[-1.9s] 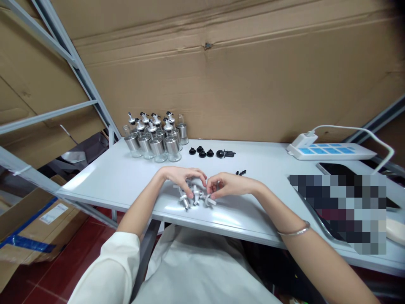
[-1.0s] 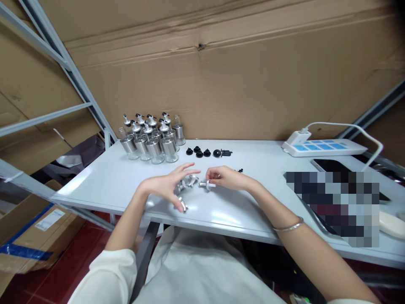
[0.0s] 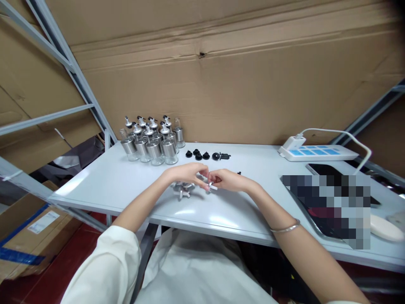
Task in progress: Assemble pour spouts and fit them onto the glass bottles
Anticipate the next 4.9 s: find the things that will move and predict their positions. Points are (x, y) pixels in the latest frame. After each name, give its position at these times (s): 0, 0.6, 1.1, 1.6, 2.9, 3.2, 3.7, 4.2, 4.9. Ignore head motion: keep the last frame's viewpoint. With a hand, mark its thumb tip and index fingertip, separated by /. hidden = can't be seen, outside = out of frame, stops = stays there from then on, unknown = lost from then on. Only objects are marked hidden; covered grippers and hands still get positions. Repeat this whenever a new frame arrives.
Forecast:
silver metal pour spout: (210, 187) (212, 181) (208, 163) (208, 168) stops
small black spout cap: hidden hidden hidden hidden hidden hidden (233, 175) (228, 163) (214, 163)
left hand: (207, 192)/(205, 181) (207, 183)/(206, 178) (207, 162)/(204, 160) (210, 167)/(204, 163) (210, 166)/(205, 165) (210, 167)/(205, 165) (211, 168)/(205, 165) (210, 167)/(205, 165) (211, 167)/(209, 166)
right hand: (214, 187)/(213, 187) (212, 180)/(211, 181) (214, 163)/(208, 161) (205, 174)/(208, 170) (234, 172)/(230, 174) (235, 172)/(230, 173) (236, 177)/(231, 176) (229, 166)/(230, 166) (214, 165)/(213, 162)

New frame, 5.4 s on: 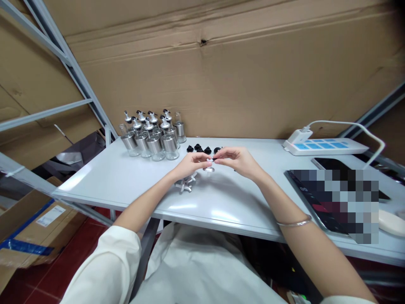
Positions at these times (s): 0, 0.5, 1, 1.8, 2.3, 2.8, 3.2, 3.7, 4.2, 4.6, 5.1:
small black spout cap: (213, 160) (214, 160) (214, 160) (214, 158) (214, 160) (216, 152) (218, 154) hidden hidden hidden hidden
left hand: (214, 165)/(213, 163) (215, 165)/(213, 163) (214, 165)/(212, 163) (216, 164)/(213, 164) (216, 165)/(214, 163) (216, 165)/(215, 161) (216, 167)/(212, 163) (216, 169)/(211, 163) (218, 172)/(214, 166) stops
right hand: (214, 162)/(214, 160) (215, 159)/(215, 158) (214, 159)/(215, 161) (215, 158)/(212, 159) (213, 161)/(212, 161) (217, 154)/(215, 154) (217, 156)/(218, 159) (217, 156)/(217, 158) (215, 160)/(216, 163) (214, 160)/(218, 163) (214, 162)/(219, 167)

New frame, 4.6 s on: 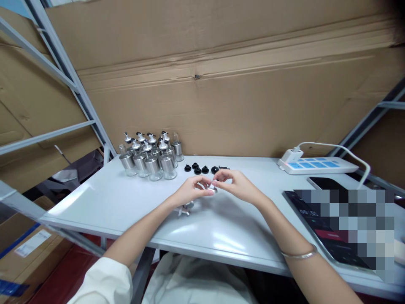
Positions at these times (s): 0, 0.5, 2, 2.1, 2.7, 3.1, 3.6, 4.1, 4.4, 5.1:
silver metal pour spout: (213, 187) (213, 190) (231, 178) (231, 178) (231, 173) (223, 170) (216, 174) (214, 174) (213, 175) (212, 178)
round black spout stopper: (215, 170) (215, 170) (215, 172) (215, 171) (216, 176) (212, 172) (208, 174) (208, 174) (207, 175) (207, 178)
left hand: (215, 194)/(212, 188) (215, 197)/(213, 190) (212, 171)/(217, 171) (211, 173)/(216, 172) (211, 176)/(218, 176) (211, 177)/(209, 170) (211, 181)/(205, 172) (210, 181)/(205, 172) (209, 182)/(204, 174) (209, 184)/(205, 177)
right hand: (211, 182)/(215, 185) (211, 184)/(217, 189) (228, 173)/(232, 178) (228, 173)/(232, 178) (229, 169)/(235, 173) (225, 168)/(232, 170) (217, 173)/(219, 174) (215, 177)/(216, 175) (213, 178)/(215, 177) (212, 181)/(214, 180)

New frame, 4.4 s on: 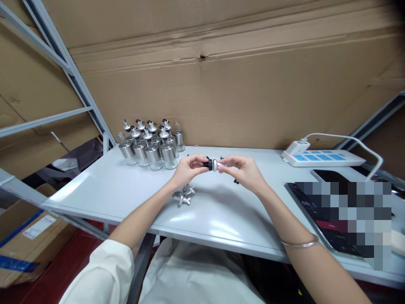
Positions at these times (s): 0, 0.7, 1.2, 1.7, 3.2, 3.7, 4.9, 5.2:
round black spout stopper: (209, 165) (209, 168) (209, 170) (211, 168) (215, 166) (214, 167) (213, 172) (212, 172)
left hand: (211, 171)/(206, 163) (211, 173)/(207, 167) (213, 176)/(209, 169) (212, 173)/(211, 167) (215, 171)/(213, 163) (214, 169)/(211, 164) (217, 178)/(206, 171) (215, 178)/(207, 171)
right hand: (216, 168)/(217, 167) (214, 171)/(216, 170) (214, 172)/(216, 171) (216, 170)/(216, 170) (215, 169)/(214, 163) (215, 170)/(213, 165) (215, 176)/(211, 172) (215, 179)/(212, 173)

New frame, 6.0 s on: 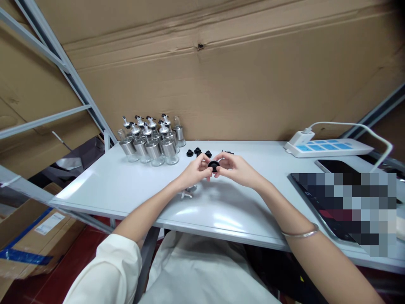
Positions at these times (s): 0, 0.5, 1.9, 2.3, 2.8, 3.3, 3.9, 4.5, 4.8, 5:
left hand: (218, 170)/(209, 166) (217, 171)/(210, 167) (214, 171)/(208, 166) (215, 168)/(209, 164) (216, 171)/(208, 165) (217, 171)/(208, 166) (214, 170)/(208, 166) (211, 181)/(208, 174) (213, 177)/(214, 168) (216, 174)/(213, 163)
right hand: (215, 170)/(214, 166) (217, 171)/(215, 167) (216, 171)/(215, 166) (216, 170)/(214, 163) (216, 171)/(214, 164) (215, 171)/(216, 166) (216, 171)/(214, 166) (216, 181)/(220, 174) (218, 177)/(224, 170) (219, 172)/(226, 165)

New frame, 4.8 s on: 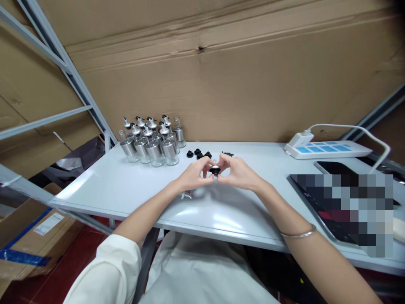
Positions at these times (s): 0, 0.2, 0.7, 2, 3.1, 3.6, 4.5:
right hand: (217, 177)/(224, 171) (218, 173)/(226, 167) (223, 168)/(225, 163) (222, 174)/(218, 176) (223, 157)/(218, 157) (222, 159)/(219, 159) (221, 158)/(216, 155)

